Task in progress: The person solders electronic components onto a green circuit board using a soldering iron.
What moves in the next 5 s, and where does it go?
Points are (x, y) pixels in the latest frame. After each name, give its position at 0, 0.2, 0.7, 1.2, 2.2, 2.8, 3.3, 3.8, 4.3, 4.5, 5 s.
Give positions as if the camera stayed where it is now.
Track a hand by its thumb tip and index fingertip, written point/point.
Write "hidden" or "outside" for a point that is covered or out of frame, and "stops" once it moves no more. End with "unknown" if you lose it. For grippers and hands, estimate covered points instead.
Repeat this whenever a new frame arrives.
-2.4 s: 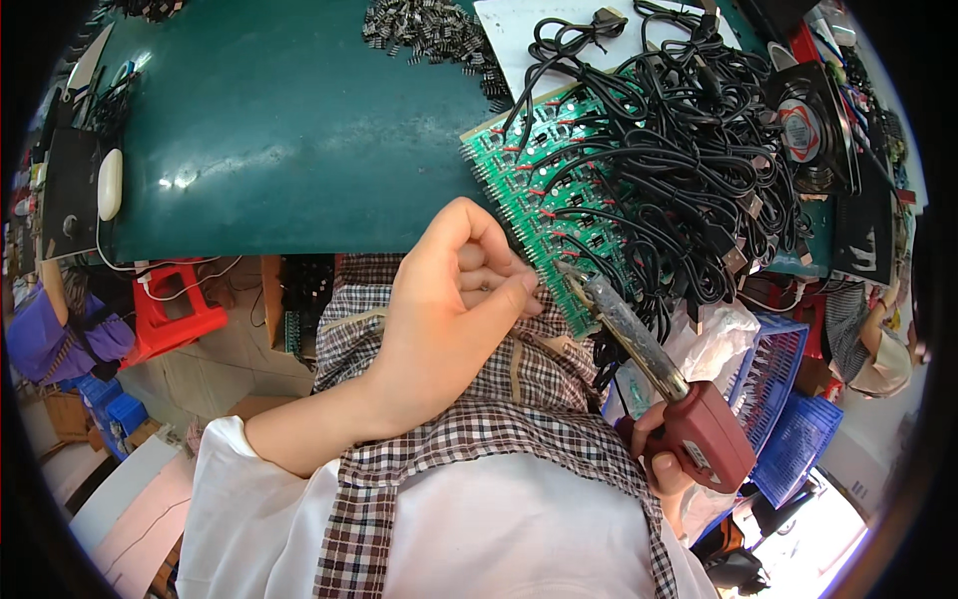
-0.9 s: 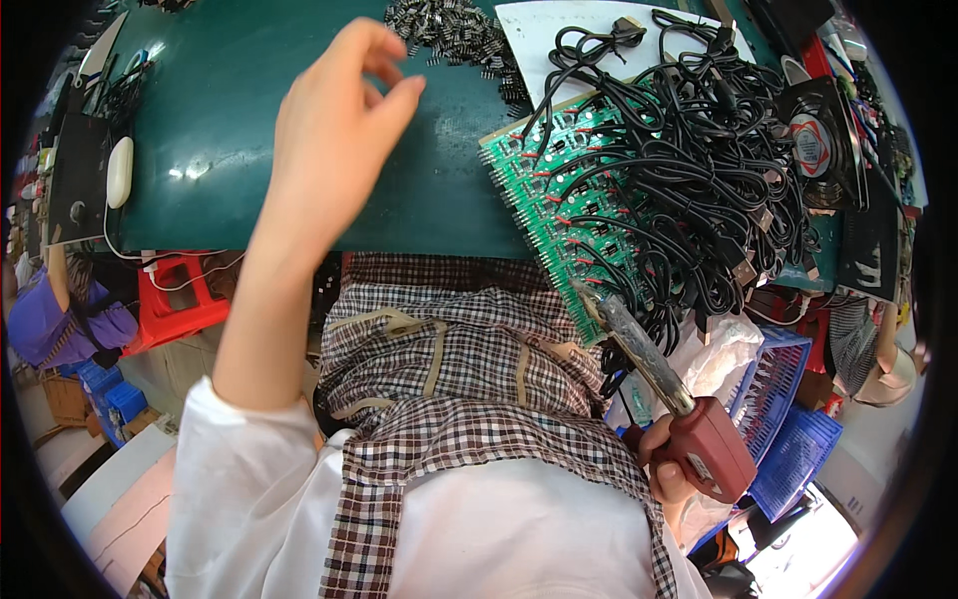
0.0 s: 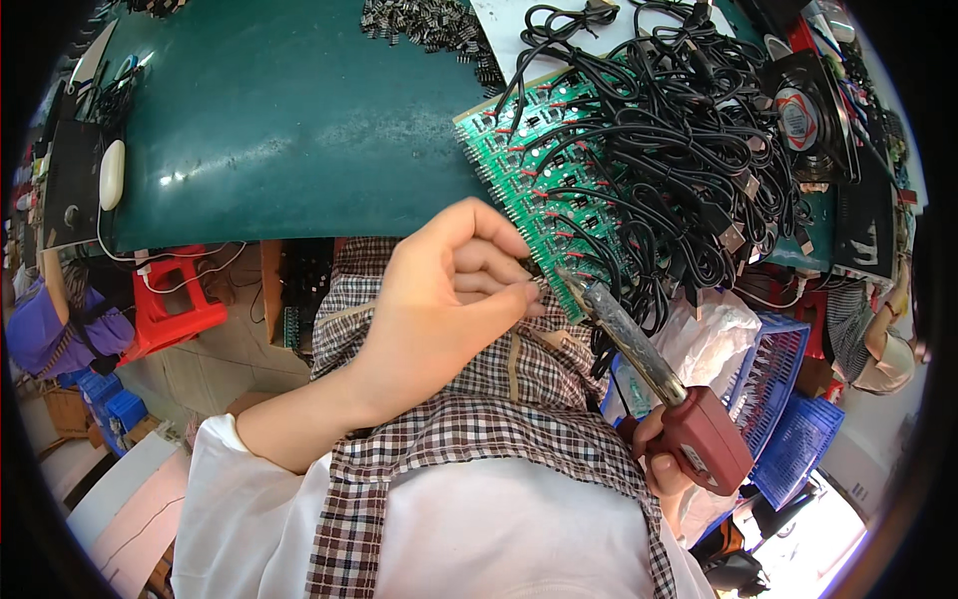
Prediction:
small black pin connector: hidden hidden hidden hidden (429, 155) (503, 276) (503, 281) (504, 286) (542, 278) stops
left hand: (523, 289)/(518, 261) (530, 278)/(513, 243) (531, 274)/(513, 235) (524, 270)/(510, 226) (418, 153)/(426, 140) (481, 271)/(495, 254) (426, 257)/(438, 238) (488, 281)/(498, 264) (536, 283)/(523, 241) stops
right hand: (653, 464)/(667, 391) (643, 461)/(653, 416) (636, 454)/(646, 416) (633, 443)/(654, 414) (637, 447)/(651, 415) (659, 460)/(659, 386) (662, 456)/(662, 378) (653, 463)/(665, 397) (658, 462)/(661, 399) (650, 460)/(652, 413) (639, 462)/(651, 418)

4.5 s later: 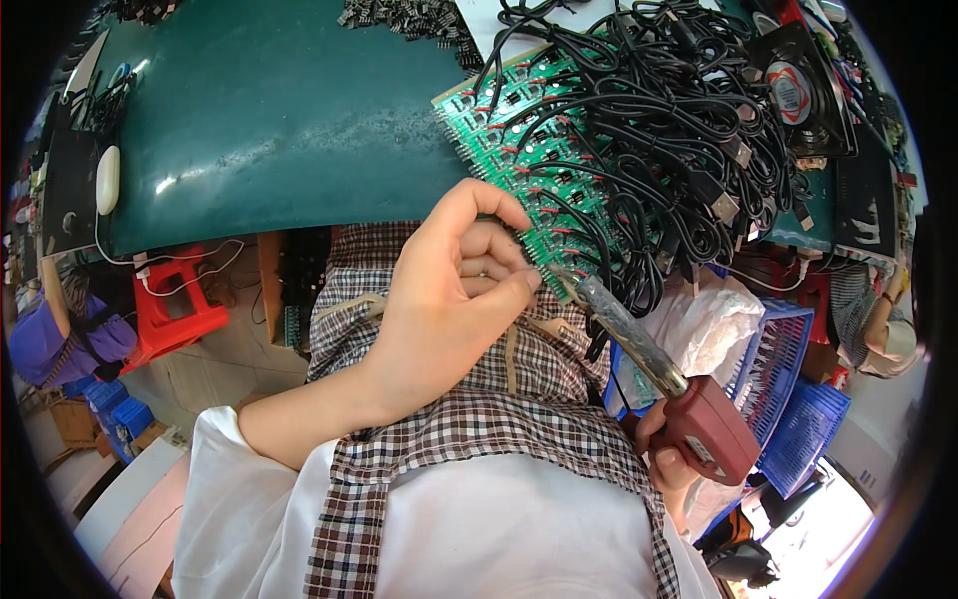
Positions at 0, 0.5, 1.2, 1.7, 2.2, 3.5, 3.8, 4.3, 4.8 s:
small black pin connector: hidden hidden hidden hidden (355, 19) (534, 284) stops
left hand: (529, 279)/(518, 229) (530, 278)/(523, 232) (529, 282)/(524, 231) (414, 130)/(407, 86) (349, 24)/(343, 20) (524, 283)/(517, 250) (521, 283)/(509, 236) stops
right hand: (654, 457)/(657, 407) (644, 458)/(656, 411) (644, 456)/(658, 412) (647, 455)/(653, 422) (652, 457)/(648, 422) (653, 461)/(657, 403) (650, 458)/(656, 403) (640, 459)/(644, 426) (648, 455)/(652, 422)

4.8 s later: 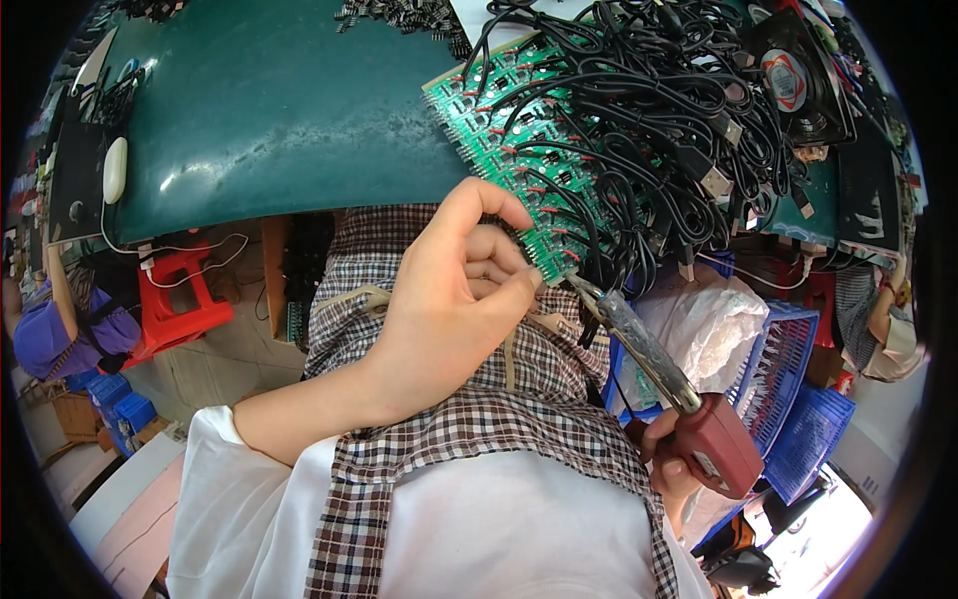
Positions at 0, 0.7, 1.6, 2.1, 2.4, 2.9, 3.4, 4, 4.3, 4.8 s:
red soldering gun: (696, 415) (699, 416) (727, 5) (769, 29) (786, 56) (897, 250) (858, 285) (842, 335) (844, 352) (828, 365)
green circuit board with black cables: (525, 153) (525, 153) (554, 181) (559, 189) (566, 191) (584, 98) (502, 271) (265, 289) (295, 310) hidden
left hand: (532, 279)/(521, 228) (533, 275)/(517, 231) (543, 197)/(522, 123) (554, 218)/(554, 175) (557, 218)/(553, 164) (603, 139)/(602, 52) (477, 316)/(509, 243) (273, 291)/(274, 275) (273, 279)/(267, 278) (596, 304)/(650, 309)
right hand: (653, 454)/(658, 422) (665, 466)/(671, 414) (804, 75)/(723, 18) (821, 94)/(735, 23) (830, 101)/(752, 21) (892, 316)/(887, 227) (852, 341)/(847, 270) (842, 355)/(853, 295) (847, 371)/(858, 310) (815, 403)/(821, 356)

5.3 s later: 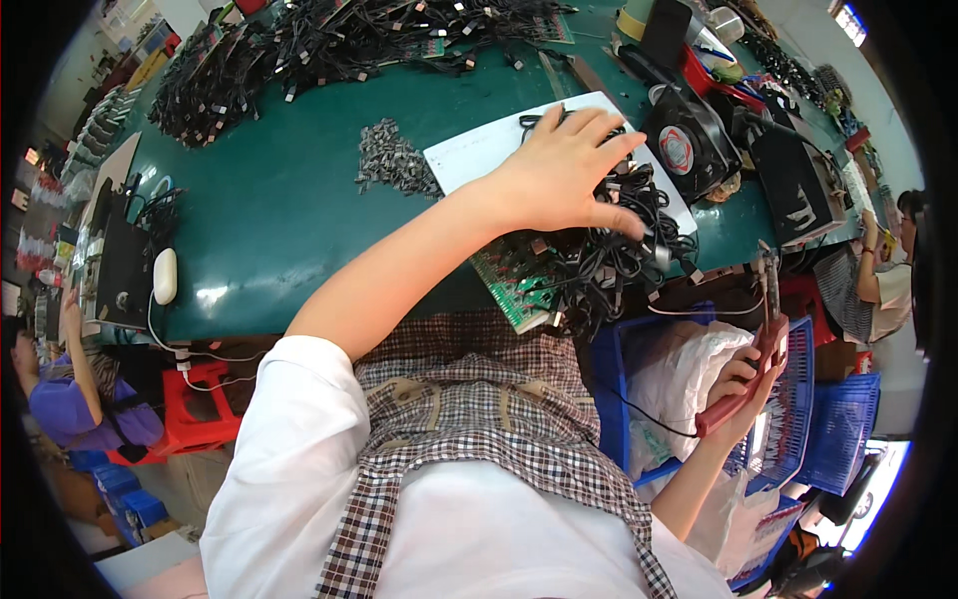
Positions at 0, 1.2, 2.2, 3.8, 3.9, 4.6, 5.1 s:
red soldering gun: (771, 335) (615, 288) (585, 285) (582, 304) (582, 303) (593, 319) (592, 314)
green circuit board with black cables: (524, 270) (502, 255) stops
left hand: (627, 220)/(645, 137) (415, 206)/(405, 199) (422, 242)/(425, 236) (439, 238)/(429, 215) (439, 238)/(429, 214) (441, 237)/(427, 213) (374, 223)/(365, 214)
right hand: (774, 374)/(764, 333) (566, 365)/(582, 324) (555, 351)/(583, 292) (557, 365)/(571, 322) (556, 360)/(575, 318) (565, 384)/(587, 330) (569, 381)/(594, 322)

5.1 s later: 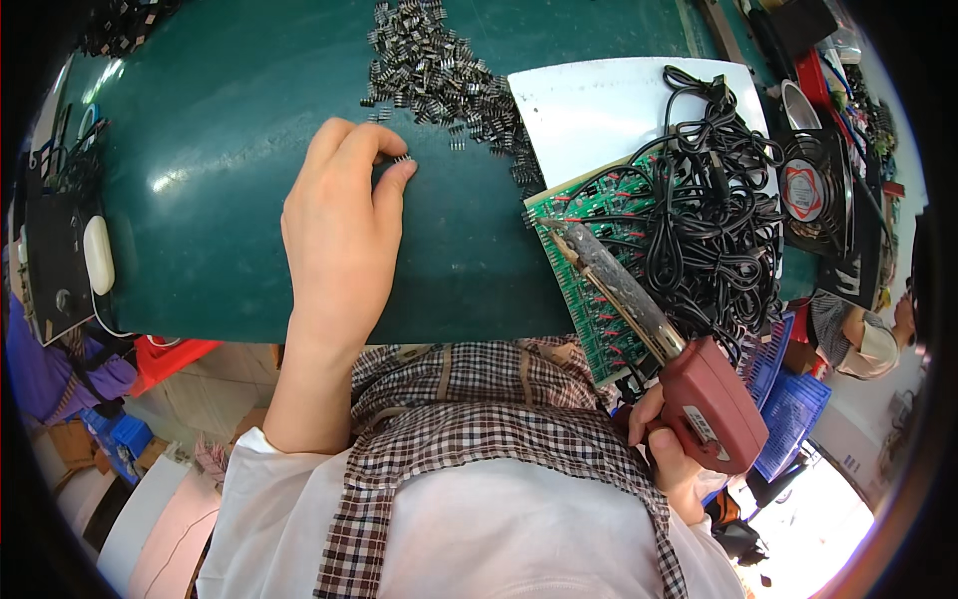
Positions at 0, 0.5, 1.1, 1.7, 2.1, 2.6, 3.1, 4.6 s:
red soldering gun: (680, 358) (701, 364) (689, 364) (681, 366) (677, 367) (681, 384) (669, 380) (681, 384)
small black pin connector: (404, 159) (489, 224) (533, 238) (534, 238) (534, 238) (534, 238) (535, 237) hidden
small black pin connector: hidden (405, 164) (405, 164) (405, 164) (405, 164) (405, 164) (405, 164) (542, 262)
left hand: (400, 167)/(385, 151) (467, 219)/(477, 203) (524, 239)/(507, 202) (523, 239)/(510, 216) (523, 240)/(510, 215) (521, 238)/(509, 211) (521, 236)/(509, 207) (532, 255)/(516, 240)
right hand: (645, 440)/(673, 357) (679, 441)/(676, 361) (657, 448)/(655, 387) (645, 442)/(668, 361) (641, 440)/(655, 376) (631, 445)/(645, 394) (628, 444)/(652, 379) (657, 455)/(668, 373)

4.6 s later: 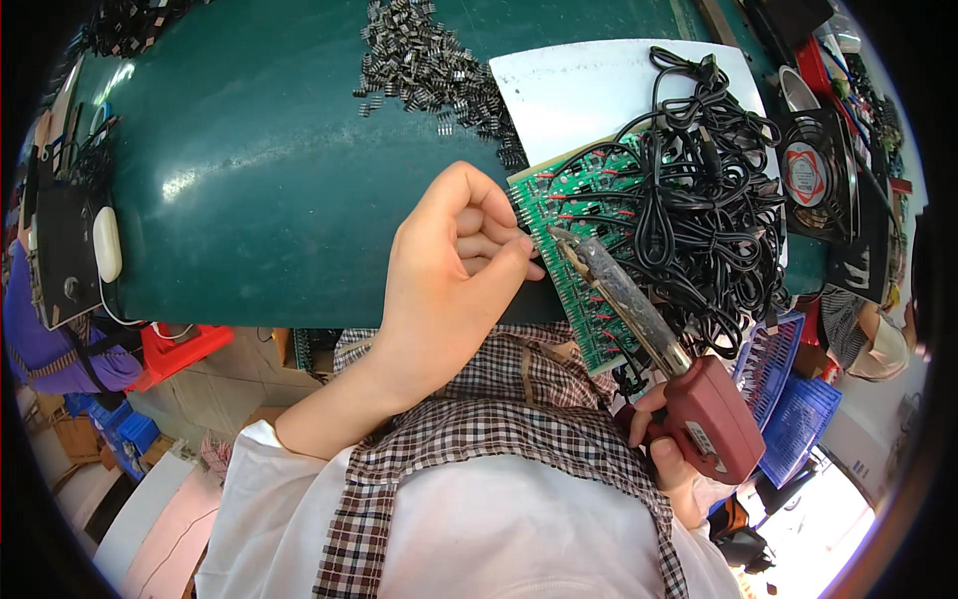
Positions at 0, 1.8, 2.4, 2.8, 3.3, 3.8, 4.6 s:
small black pin connector: (445, 129) (445, 129) (445, 129) (443, 141) (537, 264) stops
left hand: (524, 238)/(507, 222) (520, 236)/(509, 221) (441, 147)/(429, 123) (436, 148)/(429, 140) (531, 264)/(514, 237) (532, 255)/(514, 226) (532, 255)/(514, 227)
right hand: (659, 449)/(671, 366) (631, 439)/(637, 418) (654, 453)/(659, 380) (657, 456)/(667, 378) (658, 454)/(668, 379) (656, 452)/(660, 372) (633, 457)/(656, 378)

